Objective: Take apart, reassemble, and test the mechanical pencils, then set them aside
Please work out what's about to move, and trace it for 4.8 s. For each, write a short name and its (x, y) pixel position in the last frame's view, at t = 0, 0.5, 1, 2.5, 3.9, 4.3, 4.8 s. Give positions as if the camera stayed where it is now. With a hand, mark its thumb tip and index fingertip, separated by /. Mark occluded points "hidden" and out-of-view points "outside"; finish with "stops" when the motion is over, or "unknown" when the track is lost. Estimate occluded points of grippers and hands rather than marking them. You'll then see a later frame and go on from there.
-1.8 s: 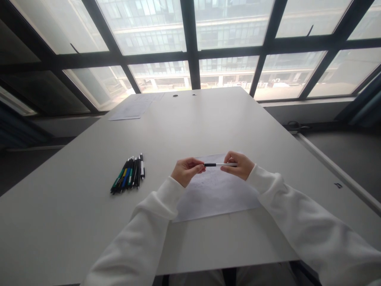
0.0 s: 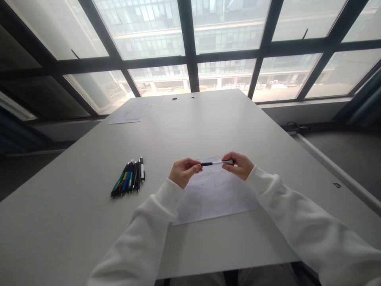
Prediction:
white mechanical pencil with black grip: (216, 163) (217, 162) (217, 162) (257, 136) (249, 155) (241, 164) (244, 149)
left hand: (202, 166)/(201, 165) (202, 166)/(201, 165) (202, 166)/(201, 164) (192, 161)/(191, 162) (203, 183)/(200, 170) stops
right hand: (223, 166)/(223, 162) (223, 164)/(223, 165) (223, 161)/(222, 166) (251, 143)/(254, 134) (238, 150)/(237, 153) (222, 165)/(226, 167) (237, 147)/(233, 148)

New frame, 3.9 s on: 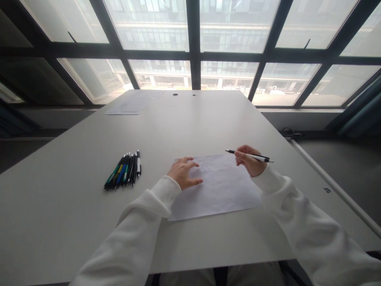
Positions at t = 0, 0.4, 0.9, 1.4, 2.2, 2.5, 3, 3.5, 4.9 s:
white mechanical pencil with black grip: (249, 156) (240, 164) (245, 150) (242, 161) (234, 161) (234, 162) (240, 156) (233, 157) (260, 135)
right hand: (239, 150)/(237, 154) (221, 164)/(225, 167) (237, 147)/(233, 148) (258, 143)/(251, 161) (225, 161)/(225, 162) (223, 163)/(222, 166) (231, 156)/(230, 153) (249, 145)/(233, 156) (260, 137)/(262, 138)

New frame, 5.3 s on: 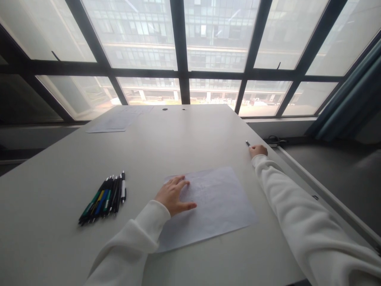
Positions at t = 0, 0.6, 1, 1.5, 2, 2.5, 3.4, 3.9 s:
black mechanical pencil: (117, 194) (117, 194) (117, 194) (117, 194) hidden hidden (203, 175) (208, 175)
right hand: (251, 148)/(252, 148) (249, 148)/(252, 149) (251, 144)/(251, 144) (226, 177)/(226, 180) (225, 181)/(225, 185) (226, 179)/(225, 183) (223, 178)/(217, 175) (224, 172)/(220, 171)

